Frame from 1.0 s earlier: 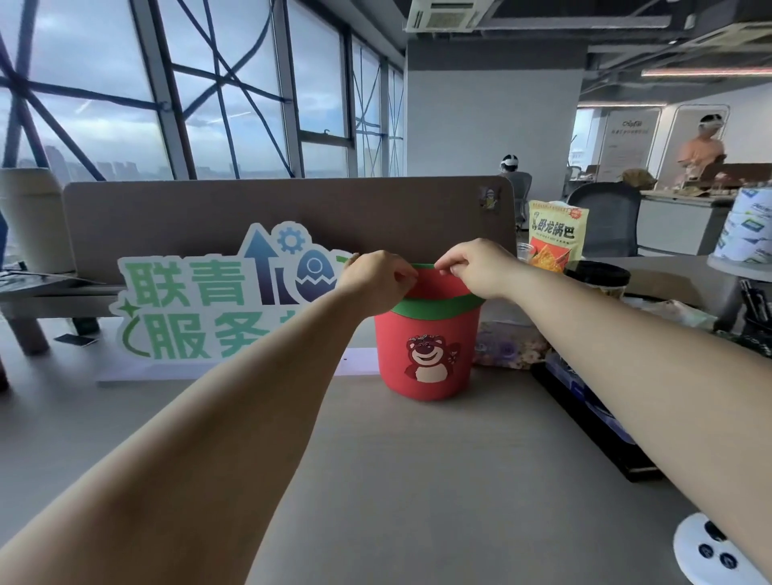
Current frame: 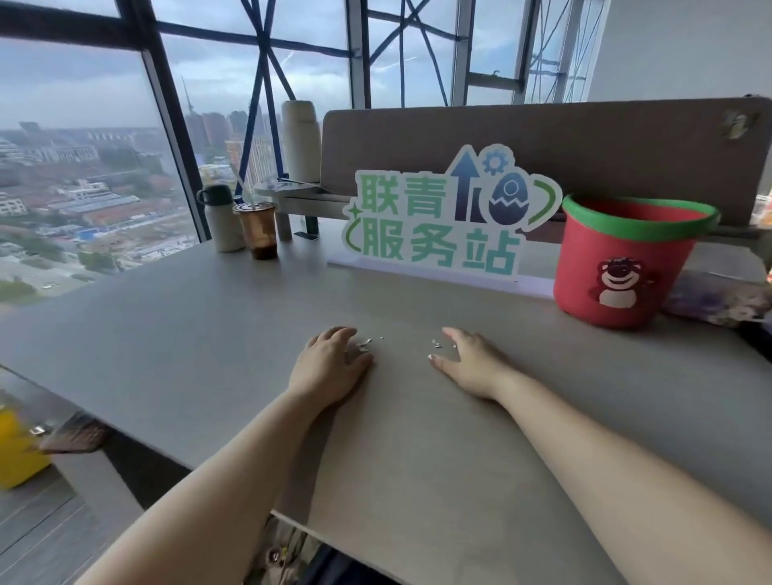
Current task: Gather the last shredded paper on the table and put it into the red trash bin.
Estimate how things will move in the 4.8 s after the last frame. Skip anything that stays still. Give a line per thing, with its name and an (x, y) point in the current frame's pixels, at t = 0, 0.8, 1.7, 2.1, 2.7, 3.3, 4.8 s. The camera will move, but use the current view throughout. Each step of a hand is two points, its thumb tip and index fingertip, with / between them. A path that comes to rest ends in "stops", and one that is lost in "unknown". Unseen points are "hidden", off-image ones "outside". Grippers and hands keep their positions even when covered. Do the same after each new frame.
small bunch of white paper shreds: (364, 344) (373, 353) (369, 355) (376, 354) (386, 352) hidden hidden
small bunch of white paper shreds: (437, 345) hidden (434, 354) hidden hidden (463, 320) hidden
left hand: (368, 351)/(355, 327) (365, 351)/(356, 337) (362, 363)/(359, 345) (377, 350)/(381, 347) (380, 343)/(379, 348) (380, 313)/(383, 316) (627, 183)/(648, 186)
right hand: (430, 357)/(444, 328) (390, 346)/(385, 329) (438, 362)/(439, 344) (427, 352)/(423, 345) (430, 347)/(430, 348) (462, 317)/(463, 320) (686, 190)/(664, 181)

